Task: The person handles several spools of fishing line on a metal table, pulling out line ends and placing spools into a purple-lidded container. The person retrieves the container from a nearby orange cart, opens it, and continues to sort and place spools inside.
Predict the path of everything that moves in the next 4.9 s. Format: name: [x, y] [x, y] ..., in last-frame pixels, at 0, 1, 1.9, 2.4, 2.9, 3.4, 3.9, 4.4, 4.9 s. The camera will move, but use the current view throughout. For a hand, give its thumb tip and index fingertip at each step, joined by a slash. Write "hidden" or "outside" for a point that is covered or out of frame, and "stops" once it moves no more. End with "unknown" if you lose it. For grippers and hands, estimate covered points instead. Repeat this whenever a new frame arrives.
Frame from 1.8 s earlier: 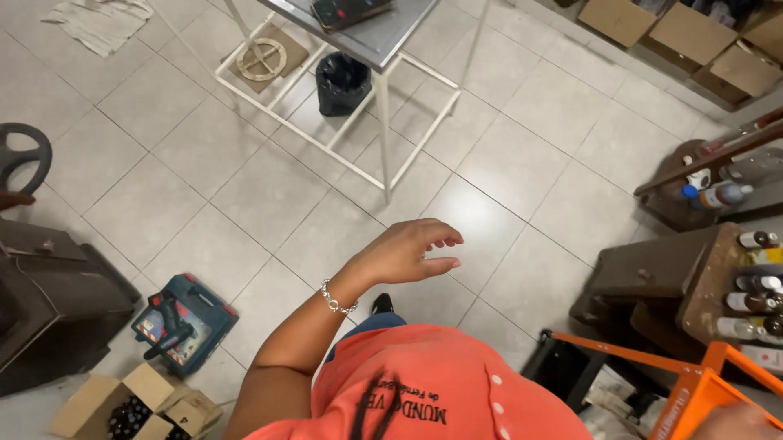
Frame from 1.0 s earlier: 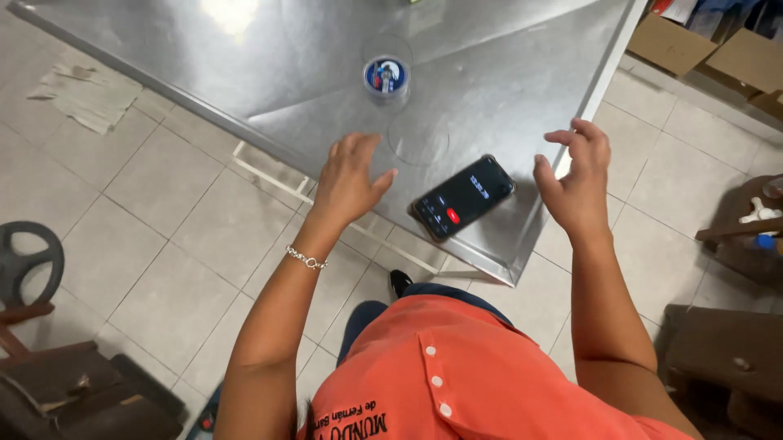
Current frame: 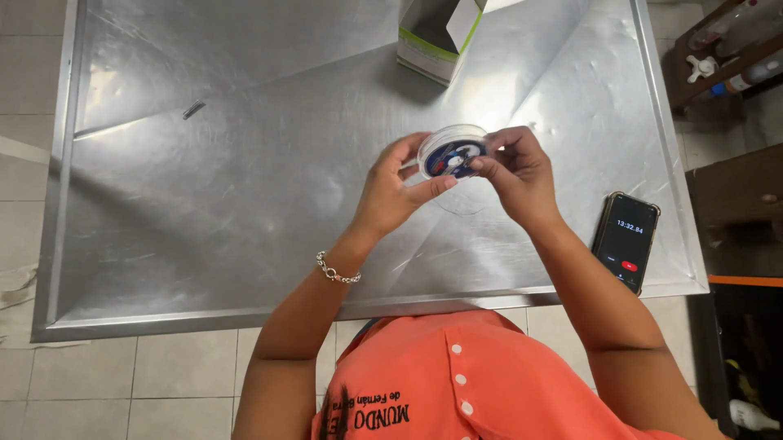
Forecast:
clear fishing line spool with blue label: [454, 153] [442, 156] [349, 107] [345, 112] [343, 117] [333, 118] [315, 119] [209, 111] [281, 111]
left hand: [452, 180]/[421, 137] [399, 158]/[400, 92] [336, 101]/[349, 74] [308, 98]/[356, 79] [304, 103]/[355, 83] [292, 105]/[343, 84] [272, 107]/[325, 85] [152, 113]/[208, 80] [250, 100]/[281, 82]
right hand: [473, 156]/[488, 146] [480, 155]/[477, 157] [490, 158]/[486, 112] [429, 100]/[423, 98] [512, 67]/[497, 67] [552, 65]/[539, 65] [591, 71]/[573, 68] [652, 61]/[643, 62] [511, 80]/[506, 38]

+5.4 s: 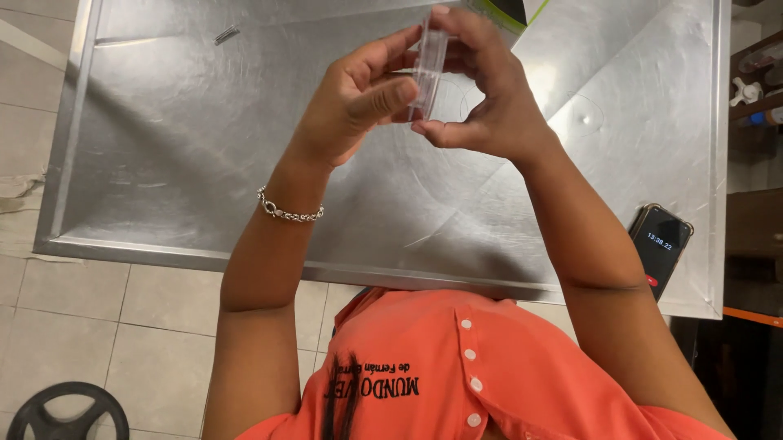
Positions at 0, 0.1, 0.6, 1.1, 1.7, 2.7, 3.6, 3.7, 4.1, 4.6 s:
clear fishing line spool with blue label: [428, 70] [440, 69] [451, 75] [421, 68] [404, 54] [396, 40] [465, 135] [467, 134] [448, 111] [439, 100]
left hand: [414, 85]/[429, 30] [423, 111]/[421, 32] [438, 137]/[448, 22] [426, 119]/[422, 19] [401, 98]/[403, 13] [403, 84]/[384, 19] [440, 171]/[483, 92] [445, 174]/[482, 89] [441, 158]/[455, 61] [436, 147]/[442, 60]
right hand: [413, 124]/[435, 17] [423, 124]/[451, 14] [447, 133]/[464, 11] [443, 132]/[451, 37] [463, 101]/[463, 105] [439, 137]/[425, 130] [492, 70]/[507, 73] [495, 68]/[508, 72] [450, 111]/[458, 115] [474, 130]/[463, 136]

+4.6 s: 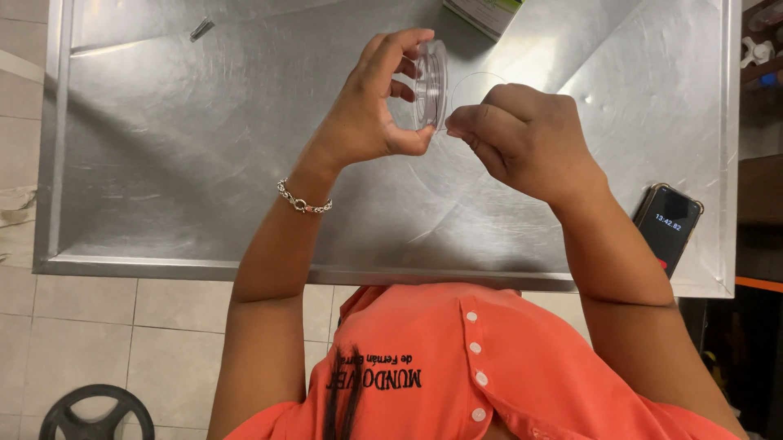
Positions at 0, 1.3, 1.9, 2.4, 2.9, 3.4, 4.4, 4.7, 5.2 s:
clear fishing line spool with blue label: [431, 86] [442, 124] [421, 91] [440, 110] [463, 152] [445, 121] [470, 168] [477, 175] [488, 182]
left hand: [430, 135]/[431, 42] [438, 170]/[442, 88] [432, 134]/[410, 48] [441, 157]/[431, 65] [451, 187]/[465, 104] [446, 161]/[439, 82] [475, 205]/[475, 125] [478, 217]/[483, 133] [481, 228]/[491, 137]
right hand: [469, 116]/[457, 123] [478, 101]/[478, 106] [458, 146]/[453, 145] [457, 142]/[452, 144] [472, 96]/[476, 100] [477, 135]/[474, 136] [498, 72]/[501, 80] [532, 46]/[532, 57] [544, 42]/[544, 51]

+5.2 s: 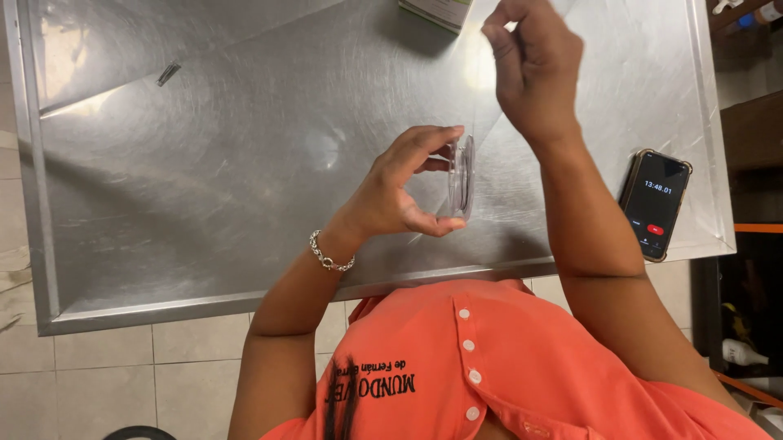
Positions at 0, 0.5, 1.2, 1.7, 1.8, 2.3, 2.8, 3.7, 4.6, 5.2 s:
clear fishing line spool with blue label: [461, 177] [416, 119] [446, 160] [430, 128] [429, 128] [445, 162] [407, 114] [157, 286] [492, 150] outside
small metal clipper: [168, 73] [168, 73] [168, 73] [168, 73] [168, 73] [168, 73] [168, 73] [151, 65] [538, 143] hidden
left hand: [462, 223]/[456, 132] [433, 166]/[403, 82] [453, 210]/[442, 114] [444, 169]/[415, 90] [445, 167]/[413, 88] [439, 209]/[442, 114] [423, 161]/[384, 75] [199, 315]/[110, 268] [491, 209]/[489, 105] outside
right hand: [494, 29]/[495, 38] [456, 142]/[453, 144] [491, 175]/[468, 112] [457, 194]/[455, 188] [470, 191]/[465, 180] [460, 111]/[457, 114] [412, 147]/[422, 154] [198, 64]/[175, 58] [506, 145]/[491, 144] outside

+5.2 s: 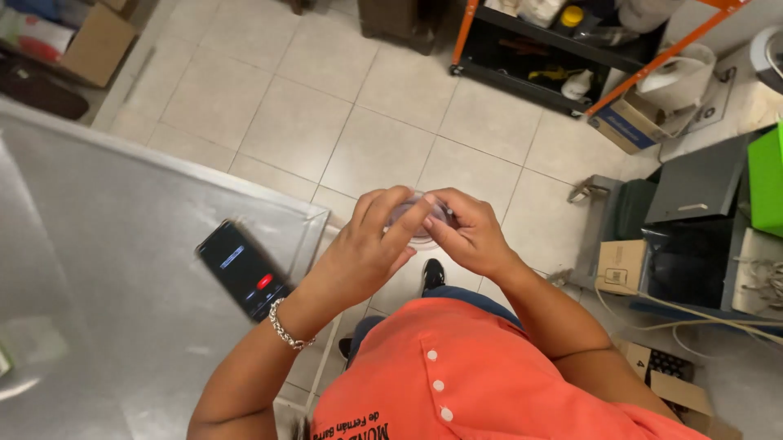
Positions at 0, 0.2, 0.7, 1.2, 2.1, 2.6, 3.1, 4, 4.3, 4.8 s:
clear fishing line spool with blue label: [418, 220] [520, 146] outside outside outside outside outside outside outside outside
left hand: [404, 249]/[426, 202] [516, 166]/[517, 112] outside outside outside outside outside outside outside outside
right hand: [425, 222]/[420, 208] [532, 161]/[530, 143] [603, 2]/outside outside outside outside outside outside outside outside

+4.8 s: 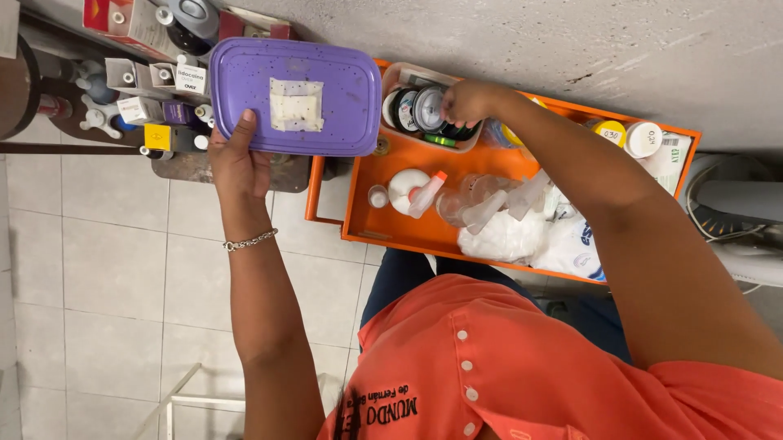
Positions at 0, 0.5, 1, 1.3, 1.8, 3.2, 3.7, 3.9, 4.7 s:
purple plastic lid: [295, 98] [324, 92] [415, 99] [436, 103] [473, 82] [644, 367] [613, 413] [597, 403] [594, 402]
translucent plastic container of spools: [431, 110] [431, 110] [431, 110] [431, 110] [424, 112] [591, 328] [588, 387] stops
left hand: [250, 111]/[242, 97] [279, 103]/[272, 92] [363, 93]/[360, 81] [391, 87]/[390, 79] [378, 111]/[361, 115] [541, 344]/[547, 339] [529, 416]/[524, 415] [534, 407]/[528, 394] [551, 434]/[542, 366]
right hand: [450, 115]/[444, 121] [434, 141]/[424, 125] [466, 90]/[407, 72] [469, 89]/[415, 99] [475, 152]/[466, 37] [626, 426]/[648, 373] outside/[737, 374] [677, 412]/[664, 362] [667, 425]/[669, 357]

